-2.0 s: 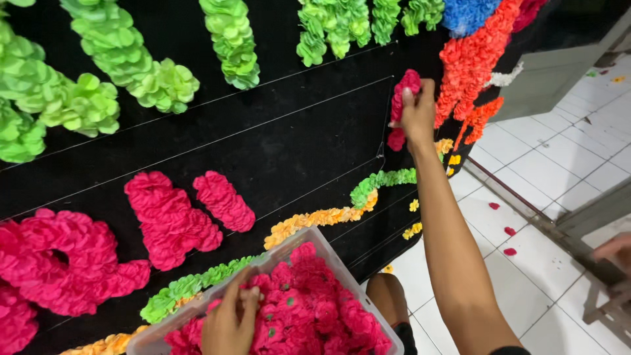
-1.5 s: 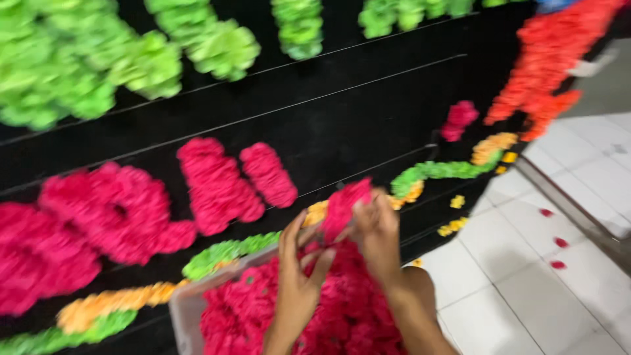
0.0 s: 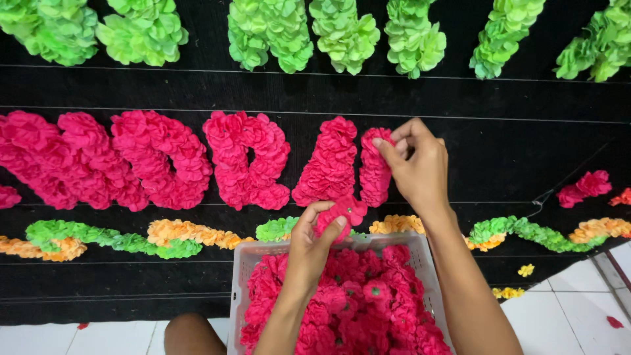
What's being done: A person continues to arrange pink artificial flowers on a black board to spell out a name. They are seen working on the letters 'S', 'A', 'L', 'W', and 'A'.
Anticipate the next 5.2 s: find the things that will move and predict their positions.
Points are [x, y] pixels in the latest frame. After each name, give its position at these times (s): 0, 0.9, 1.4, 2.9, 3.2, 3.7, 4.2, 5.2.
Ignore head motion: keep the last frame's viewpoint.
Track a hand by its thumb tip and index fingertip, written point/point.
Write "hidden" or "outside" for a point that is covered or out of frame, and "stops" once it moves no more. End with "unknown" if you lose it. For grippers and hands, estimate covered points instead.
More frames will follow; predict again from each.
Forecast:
bunch of pink artificial flowers: [340, 215] [330, 219] [335, 225] [354, 245] [366, 247] [326, 241] [348, 244] [348, 239]
pink artificial flower: hidden hidden hidden hidden hidden [399, 223] [388, 190] hidden
left hand: [341, 218]/[337, 207] [335, 223]/[326, 204] [338, 225]/[336, 213] [355, 252]/[355, 240] [367, 253]/[367, 243] [329, 242]/[329, 233] [351, 256]/[352, 234] [348, 239]/[350, 219]
right hand: [376, 141]/[392, 145] [382, 144]/[385, 143] [390, 126]/[405, 161] [383, 188]/[386, 188] [383, 184]/[394, 193] [401, 219]/[399, 217] [391, 188]/[389, 184] [404, 181]/[404, 182]

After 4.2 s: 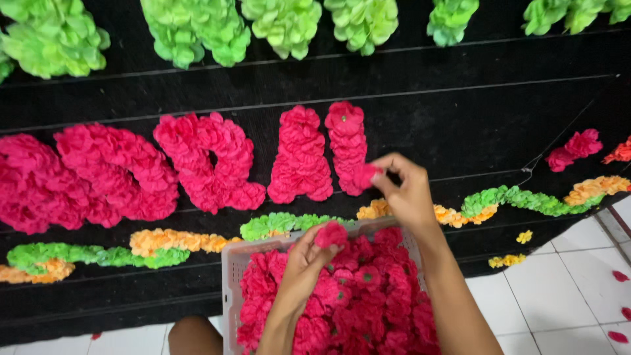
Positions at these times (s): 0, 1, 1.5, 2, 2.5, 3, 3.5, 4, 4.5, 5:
plastic basket of pink flowers: [332, 304] [332, 304] [332, 304] [332, 304] [332, 304] [332, 304] [332, 304] [337, 323] [348, 303] [404, 313]
small cluster of pink artificial flowers: [575, 150] [575, 150] [575, 150] [575, 150] [575, 150] [574, 144] [403, 234] hidden hidden hidden
pink artificial flower: hidden hidden hidden [383, 173] [378, 142] [387, 144] stops
left hand: [336, 247]/[335, 224] [329, 231]/[331, 210] [333, 235]/[320, 202] [368, 298]/[367, 276] [359, 284]/[358, 271] [355, 293]/[353, 292] [374, 260]/[369, 231] [248, 315]/[236, 289] [244, 345]/[230, 304] [299, 338]/[284, 305]
right hand: [369, 174]/[366, 170] [379, 165]/[379, 166] [373, 157]/[386, 167] [385, 173]/[386, 170] [378, 141]/[388, 147] [567, 139]/[582, 135] [397, 238]/[396, 229] [419, 277]/[425, 266] [451, 291]/[448, 264] [479, 284]/[472, 267]

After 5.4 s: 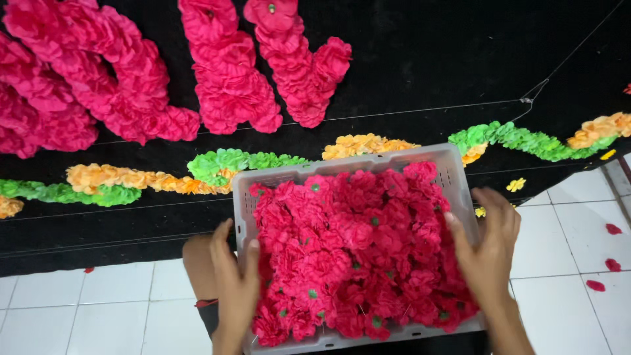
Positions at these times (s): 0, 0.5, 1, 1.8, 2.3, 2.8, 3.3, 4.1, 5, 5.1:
pink artificial flower: hidden hidden hidden [343, 72] [342, 49] [341, 37] hidden hidden hidden hidden
pink artificial flower: hidden hidden hidden [311, 143] [311, 122] [321, 152] [339, 41] [342, 25] stops
pink artificial flower: hidden hidden hidden hidden hidden hidden hidden [326, 119] [359, 119] [359, 126]
left hand: [251, 245]/[229, 222] [325, 273]/[330, 254] [339, 222]/[333, 198] [300, 146]/[290, 134] [298, 130]/[286, 115] [312, 151]/[303, 138] [306, 144]/[318, 133] [316, 141]/[309, 124] [334, 186]/[338, 172] [334, 184]/[326, 159]
right hand: [449, 217]/[473, 193] [372, 232]/[368, 236] [361, 197]/[361, 195] [346, 71]/[344, 66] [344, 54]/[346, 45] [314, 150]/[316, 148] [342, 47]/[348, 36] [342, 114]/[341, 114] [365, 117]/[360, 117] [365, 125]/[365, 119]

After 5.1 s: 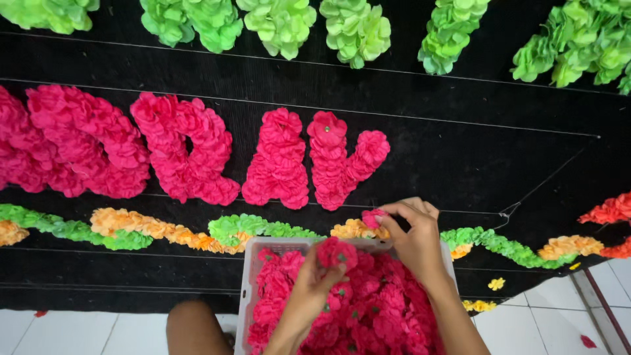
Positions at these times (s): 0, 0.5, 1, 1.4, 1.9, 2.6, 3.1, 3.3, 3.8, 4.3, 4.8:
pink artificial flower: [373, 218] [374, 199] [377, 202] [377, 202] hidden hidden hidden hidden hidden hidden hidden
pink artificial flower: hidden hidden hidden [355, 248] [376, 202] [374, 197] hidden hidden hidden hidden hidden
pink artificial flower: hidden hidden hidden hidden [331, 244] [377, 224] [375, 193] [378, 192] hidden hidden hidden
left hand: [344, 265]/[338, 240] [337, 249]/[346, 252] [347, 247]/[354, 251] [344, 244]/[352, 243] [324, 239]/[340, 228] [357, 261]/[356, 247] [347, 280]/[340, 271] [342, 254]/[343, 260] [333, 241]/[337, 254] [358, 334]/[339, 293] [323, 293]/[335, 287]
right hand: [377, 218]/[377, 213] [376, 199]/[389, 198] [378, 252]/[374, 260] [360, 254]/[361, 244] [382, 206]/[378, 204] [377, 225]/[379, 225] [378, 188]/[379, 187] [383, 184]/[383, 185] [374, 179]/[387, 180] [401, 277]/[402, 275] [381, 275]/[385, 278]

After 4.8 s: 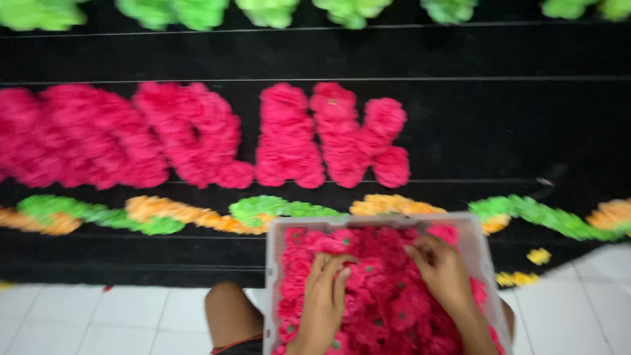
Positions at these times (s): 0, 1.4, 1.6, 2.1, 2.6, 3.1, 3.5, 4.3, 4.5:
pink artificial flower: hidden hidden [399, 231] [408, 214] [399, 164] [396, 158] hidden hidden hidden
pink artificial flower: hidden [363, 214] [365, 227] [340, 240] [355, 235] [375, 217] [390, 187] [359, 210] [374, 190]
left hand: [345, 268]/[358, 262] [361, 216]/[364, 207] [365, 229]/[363, 222] [330, 248]/[340, 233] [356, 238]/[354, 229] [373, 221]/[369, 213] [388, 197]/[379, 188] [357, 225]/[372, 222] [370, 206]/[385, 201]
right hand: [408, 250]/[413, 253] [409, 217]/[405, 222] [406, 234]/[412, 221] [410, 219]/[409, 210] [409, 171]/[392, 168] [402, 153]/[418, 150] [386, 202]/[384, 195] [409, 140]/[406, 135] [406, 141]/[425, 139]

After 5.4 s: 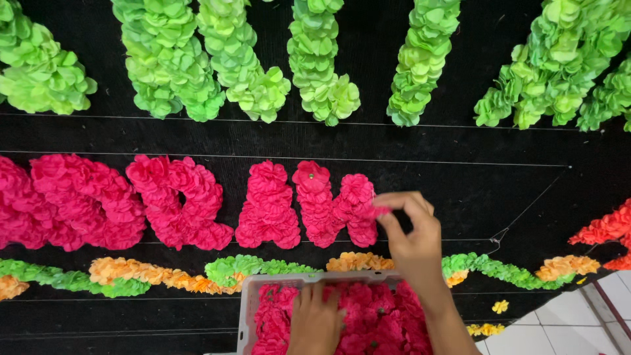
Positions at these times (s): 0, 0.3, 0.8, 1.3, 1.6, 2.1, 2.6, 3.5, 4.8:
pink artificial flower: [373, 211] [365, 200] hidden hidden hidden hidden hidden hidden hidden
pink artificial flower: hidden hidden [348, 262] [349, 265] [345, 263] [347, 252] [350, 249] [357, 248] [368, 282]
left hand: [346, 313]/[337, 291] [320, 316]/[324, 309] [341, 278]/[339, 268] [336, 283]/[343, 266] [339, 277]/[341, 259] [328, 271]/[340, 246] [342, 258]/[340, 241] [346, 248]/[345, 236] [353, 290]/[356, 285]
right hand: [381, 210]/[374, 210] [371, 199]/[366, 196] [371, 192]/[374, 192] [373, 184]/[380, 190] [371, 188]/[371, 181] [369, 193]/[365, 194] [368, 192]/[368, 196] [367, 239]/[369, 246] [364, 281]/[362, 282]

